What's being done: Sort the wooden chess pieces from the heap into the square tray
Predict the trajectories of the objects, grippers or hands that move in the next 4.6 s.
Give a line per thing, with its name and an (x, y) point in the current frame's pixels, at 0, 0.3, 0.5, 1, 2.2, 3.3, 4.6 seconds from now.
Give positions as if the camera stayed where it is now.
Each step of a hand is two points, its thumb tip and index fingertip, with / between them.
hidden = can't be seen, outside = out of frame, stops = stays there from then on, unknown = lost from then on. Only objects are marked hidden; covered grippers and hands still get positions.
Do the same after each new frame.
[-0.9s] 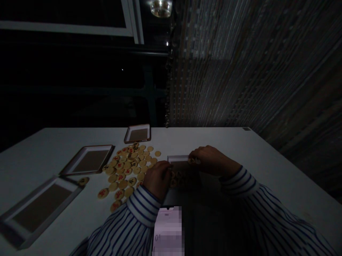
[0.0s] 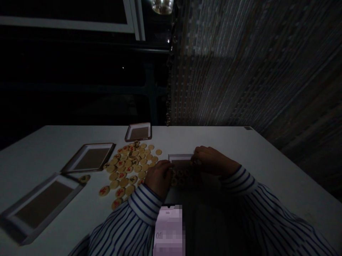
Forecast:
right hand: (196, 164)/(194, 162) (196, 165)/(194, 162) (196, 166)/(193, 163) (197, 166)/(194, 165) (196, 168)/(194, 167) (197, 169)/(197, 169) (196, 165)/(194, 163)

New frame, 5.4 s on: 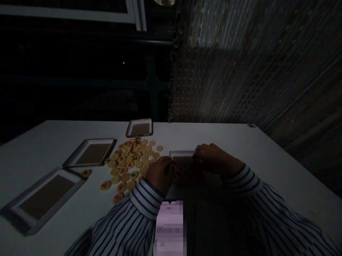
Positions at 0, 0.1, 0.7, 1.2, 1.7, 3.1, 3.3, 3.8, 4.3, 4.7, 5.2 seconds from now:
left hand: (171, 167)/(176, 162) (171, 166)/(176, 163) (164, 157)/(166, 153) (149, 150)/(149, 147) (110, 144)/(114, 142) (94, 151)/(101, 147) (96, 152)/(103, 148) (101, 157)/(106, 154) (106, 162)/(113, 158) (101, 160)/(107, 156) (88, 156)/(93, 152)
right hand: (198, 162)/(196, 160) (198, 163)/(196, 160) (198, 145)/(200, 147) (198, 144)/(196, 142) (192, 145)/(188, 137) (139, 138)/(138, 134) (142, 141)/(139, 137) (141, 149)/(140, 148) (139, 154)/(138, 152) (129, 163)/(130, 159) (131, 164)/(133, 161)

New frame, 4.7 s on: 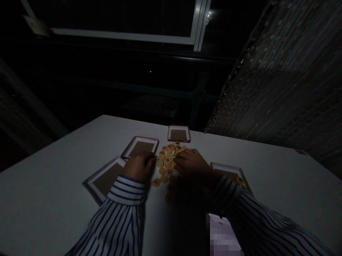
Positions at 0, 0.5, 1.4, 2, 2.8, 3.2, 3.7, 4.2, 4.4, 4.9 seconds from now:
round wooden chess piece with dark character: hidden hidden hidden hidden (144, 159) (155, 157) (186, 158) (219, 158) (228, 157) (227, 166)
left hand: (154, 158)/(155, 156) (145, 152)/(146, 149) (139, 159)/(136, 154) (142, 168)/(137, 163) (146, 162)/(144, 155) (158, 160)/(155, 153) (187, 162)/(183, 152) (218, 161)/(213, 151) (226, 161)/(221, 150) (228, 171)/(222, 160)
right hand: (176, 167)/(175, 162) (176, 167)/(176, 165) (173, 164)/(173, 161) (152, 167)/(151, 162) (162, 159)/(159, 155) (177, 154)/(172, 146) (214, 156)/(206, 147) (237, 159)/(227, 151) (238, 159)/(229, 155) (237, 163)/(231, 164)

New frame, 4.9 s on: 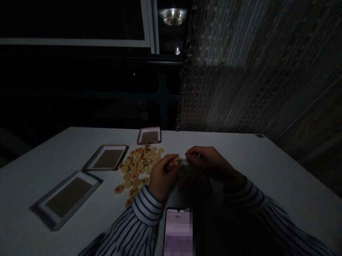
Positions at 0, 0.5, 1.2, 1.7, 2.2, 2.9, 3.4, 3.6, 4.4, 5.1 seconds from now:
round wooden chess piece with dark character: (178, 161) (180, 163) (182, 167) (181, 166) (180, 165) (182, 166) (181, 166) (180, 164) (182, 164) (191, 162)
left hand: (181, 166)/(179, 156) (182, 168)/(179, 158) (180, 165)/(179, 162) (180, 165)/(179, 163) (179, 165)/(178, 161) (180, 165)/(180, 162) (180, 165)/(178, 162) (179, 164)/(178, 161) (181, 165)/(179, 161) (177, 170)/(181, 167)
right hand: (189, 157)/(186, 158) (183, 163)/(181, 161) (185, 164)/(181, 163) (186, 163)/(182, 162) (185, 164)/(182, 163) (185, 164)/(181, 162) (185, 163)/(180, 160) (183, 168)/(179, 161) (183, 170)/(179, 161) (193, 169)/(189, 161)

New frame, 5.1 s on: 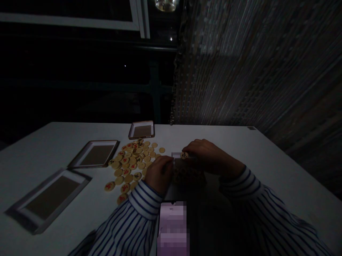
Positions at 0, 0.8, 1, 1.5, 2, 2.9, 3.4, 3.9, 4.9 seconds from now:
round wooden chess piece with dark character: (185, 155) (190, 160) (190, 161) hidden hidden hidden hidden hidden hidden
left hand: (171, 163)/(175, 160) (171, 166)/(176, 162) (172, 166)/(176, 163) (172, 167)/(176, 163) (172, 167)/(176, 163) (164, 156)/(166, 152) (122, 142)/(124, 139) (109, 153)/(113, 149) (105, 157)/(110, 152)
right hand: (187, 162)/(183, 154) (193, 162)/(192, 161) (194, 162)/(193, 162) (194, 163)/(192, 164) (194, 164)/(193, 166) (195, 153)/(194, 152) (186, 155)/(181, 152) (148, 159)/(149, 158) (133, 164)/(135, 163)

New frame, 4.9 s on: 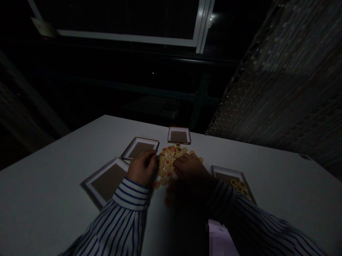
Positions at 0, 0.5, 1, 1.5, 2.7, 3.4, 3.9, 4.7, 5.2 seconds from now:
round wooden chess piece: hidden (170, 159) (170, 163) (153, 163) hidden hidden hidden hidden hidden
round wooden chess piece with red character: hidden hidden hidden hidden hidden (156, 158) (157, 163) (153, 177) (153, 177)
left hand: (156, 156)/(157, 152) (169, 166)/(170, 156) (170, 167)/(171, 158) (154, 166)/(155, 159) (150, 170)/(151, 167) (153, 163)/(156, 155) (157, 166)/(158, 160) (153, 178)/(153, 177) (152, 172)/(155, 167)
right hand: (176, 168)/(176, 168) (173, 160)/(174, 161) (171, 161)/(173, 162) (177, 156)/(176, 157) (159, 167)/(161, 166) (159, 160)/(157, 160) (160, 159)/(159, 161) (167, 159)/(165, 158) (160, 160)/(161, 159)

